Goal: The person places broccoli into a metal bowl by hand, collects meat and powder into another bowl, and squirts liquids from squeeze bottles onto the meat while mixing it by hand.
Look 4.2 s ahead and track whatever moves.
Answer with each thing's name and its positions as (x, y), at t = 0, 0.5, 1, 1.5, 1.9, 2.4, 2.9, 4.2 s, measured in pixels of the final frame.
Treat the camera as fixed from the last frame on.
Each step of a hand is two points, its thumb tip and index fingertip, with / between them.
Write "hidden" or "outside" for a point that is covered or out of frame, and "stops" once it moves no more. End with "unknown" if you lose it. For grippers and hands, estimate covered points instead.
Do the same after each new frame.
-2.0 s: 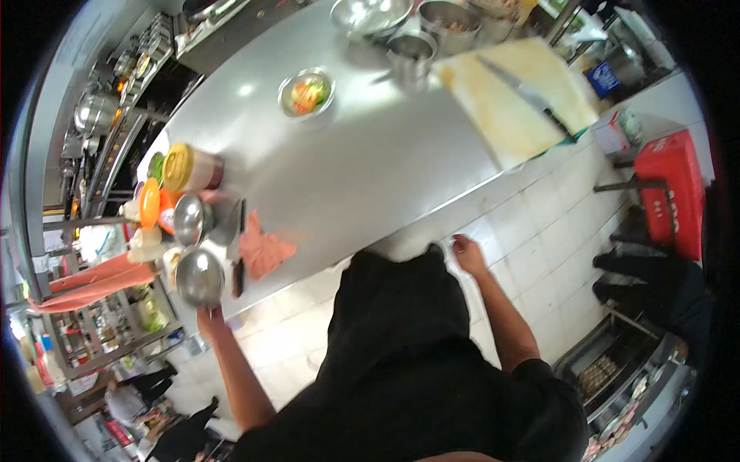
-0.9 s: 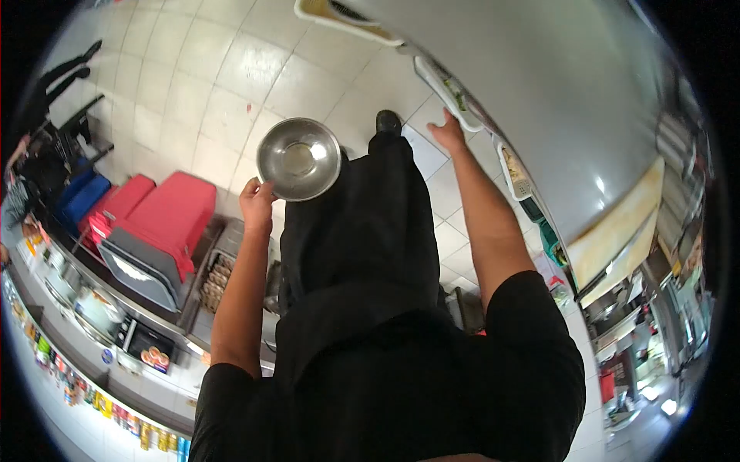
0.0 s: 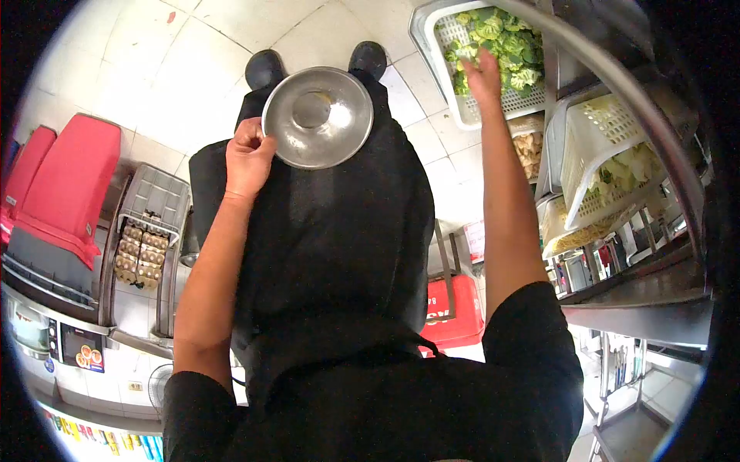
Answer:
metal bowl for broccoli: (318, 118) (342, 109) (361, 74) (346, 72) (359, 66) (362, 64) (344, 67) (311, 172)
handful of broccoli florets: hidden (475, 42) (398, 72) (352, 59) (365, 54) (361, 45) (350, 49) hidden
handful of broccoli florets: hidden hidden hidden hidden (480, 51) (342, 55) (324, 60) hidden
left hand: (273, 136)/(266, 144) (299, 122)/(292, 128) (318, 83)/(314, 84) (304, 83)/(294, 89) (314, 79)/(305, 81) (318, 70)/(320, 61) (299, 78)/(294, 78) (229, 200)/(217, 216)
right hand: (462, 58)/(479, 48) (469, 39)/(490, 36) (434, 71)/(441, 53) (458, 33)/(475, 13) (473, 54)/(490, 46) (463, 69)/(479, 62) (478, 46)/(485, 34) (378, 200)/(380, 200)

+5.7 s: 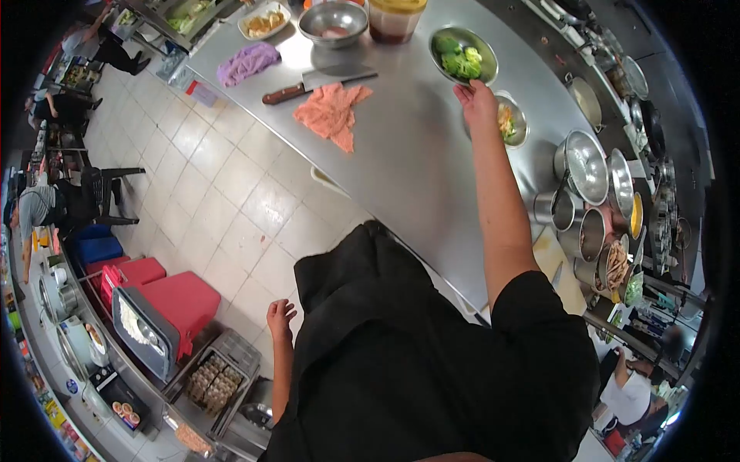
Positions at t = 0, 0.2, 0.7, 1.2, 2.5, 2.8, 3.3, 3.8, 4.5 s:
metal bowl for broccoli: (464, 57) (432, 92) (310, 310) (328, 306) (339, 304) (339, 303) (340, 302) (336, 304) (330, 304)
single broccoli floret: hidden hidden hidden hidden hidden hidden hidden (393, 245) (379, 288)
left hand: (281, 301)/(284, 301) (282, 299)/(286, 299) (285, 325)/(287, 323) (317, 321)/(313, 324) (327, 316)/(324, 318) (326, 314)/(323, 316) (327, 313)/(324, 315) (323, 316)/(320, 317) (318, 316)/(316, 319)
right hand: (471, 81)/(469, 79) (440, 109)/(438, 107) (332, 317)/(331, 316) (388, 258)/(396, 251) (401, 237)/(406, 228) (387, 252)/(386, 246) (407, 257)/(409, 255) (392, 248)/(396, 240) (383, 288)/(380, 287)

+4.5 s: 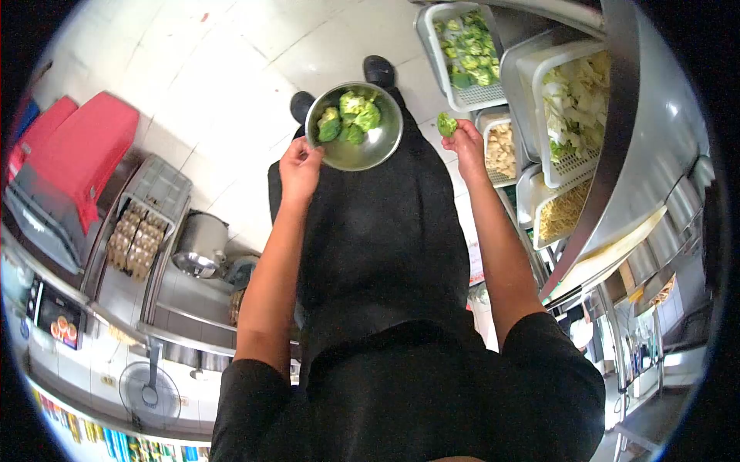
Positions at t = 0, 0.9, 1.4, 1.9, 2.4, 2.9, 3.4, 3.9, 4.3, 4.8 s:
metal bowl for broccoli: (354, 127) (349, 316) (348, 415) (405, 444) (406, 428) (375, 450) (374, 453) outside outside outside
single broccoli floret: (446, 124) (493, 199) (513, 237) (532, 237) (484, 378) (441, 456) outside (407, 362) (363, 363) (430, 290)
left hand: (319, 148)/(315, 154) (294, 242)/(281, 262) (286, 294)/(276, 310) (314, 316)/(299, 334) (315, 299)/(303, 316) (294, 309)/(283, 321) (294, 310)/(286, 324) (309, 326)/(296, 337) (298, 323)/(288, 332) (311, 305)/(295, 321)
right hand: (455, 129)/(448, 123) (507, 202)/(496, 193) (527, 245)/(518, 232) (544, 249)/(536, 235) (506, 381)/(501, 365) (476, 450)/(461, 451) outside (438, 358)/(445, 363) (404, 375)/(428, 356) (570, 315)/(622, 231)

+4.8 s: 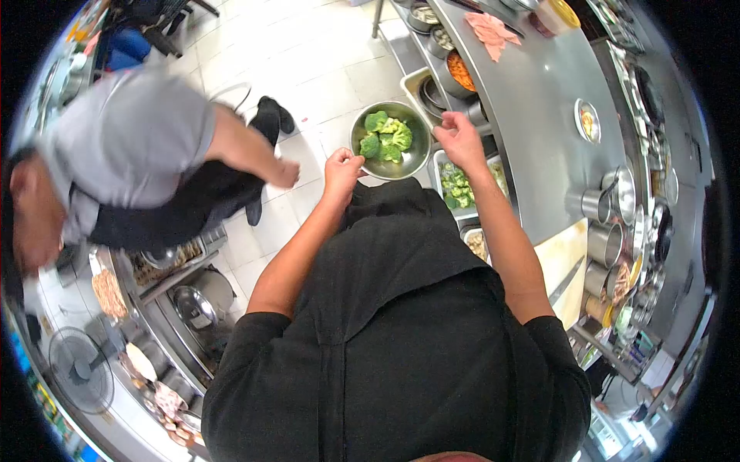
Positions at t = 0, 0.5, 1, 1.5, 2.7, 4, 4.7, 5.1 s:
metal bowl for broccoli: (391, 141) (522, 90) (633, 113) (634, 106) hidden hidden hidden hidden
left hand: (362, 158)/(354, 162) (459, 95)/(458, 99) (404, 130)/(402, 134) (367, 171)/(366, 177) (270, 262)/(272, 262) (287, 357)/(292, 354) (235, 423)/(235, 423) (214, 438)/(215, 439)
right hand: (437, 130)/(445, 116) (513, 110)/(510, 112) (627, 127)/(625, 126) (576, 56)/(573, 57) (375, 129)/(369, 120) (214, 300)/(214, 290) (175, 408)/(167, 407) (189, 400)/(190, 390)

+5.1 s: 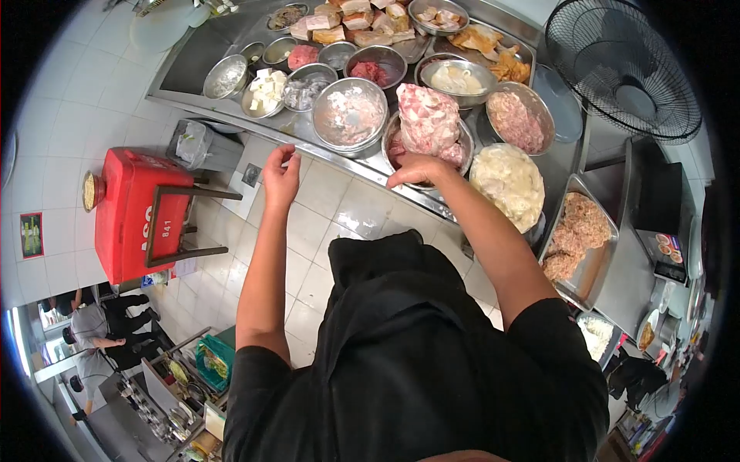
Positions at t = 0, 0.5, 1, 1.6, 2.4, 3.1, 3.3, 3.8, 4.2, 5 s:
metal bowl with powder and meat: (349, 113) (350, 112) (345, 112) (332, 118) (327, 131) (326, 143) (326, 143) (324, 145) (321, 150) (305, 167)
handful of raw meat slices: hidden (417, 171) (420, 149) (322, 105) (322, 132) (321, 144) (322, 143) (320, 145) (312, 149) (292, 172)
left hand: (297, 155)/(294, 148) (314, 118)/(311, 108) (312, 115)/(308, 117) (308, 135)/(303, 139) (304, 155)/(294, 161) (302, 171)/(294, 176) (302, 171)/(293, 175) (301, 172)/(292, 177) (297, 175)/(287, 181) (284, 190)/(277, 196)
right hand: (391, 185)/(400, 171) (388, 187)/(400, 169) (410, 132)/(423, 116) (320, 101)/(318, 93) (438, 176)/(438, 169) (400, 168)/(397, 167) (402, 161)/(398, 155) (397, 165)/(407, 163) (397, 152)/(392, 145) (312, 152)/(302, 141)

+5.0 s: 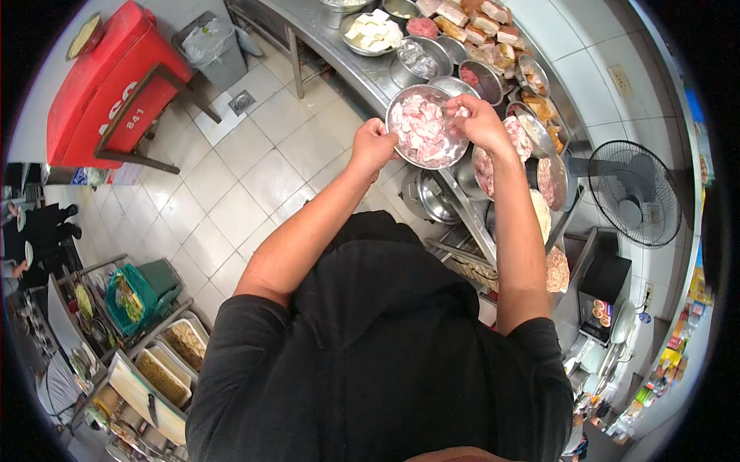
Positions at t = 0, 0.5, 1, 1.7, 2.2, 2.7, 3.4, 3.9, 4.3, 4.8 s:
metal bowl with powder and meat: (427, 127) (389, 141) (396, 194) (304, 359) (281, 425) (289, 460) outside outside outside outside
handful of raw meat slices: (423, 125) (388, 140) (385, 195) (309, 360) (297, 427) (291, 460) outside outside outside outside
left hand: (398, 134)/(388, 136) (360, 159)/(351, 163) (374, 217)/(367, 226) (305, 372)/(307, 380) (290, 432)/(288, 429) outside outside outside outside outside
right hand: (454, 121)/(447, 107) (499, 141)/(496, 137) (400, 209)/(393, 203) (301, 364)/(292, 361) (293, 434)/(289, 429) outside outside outside outside outside

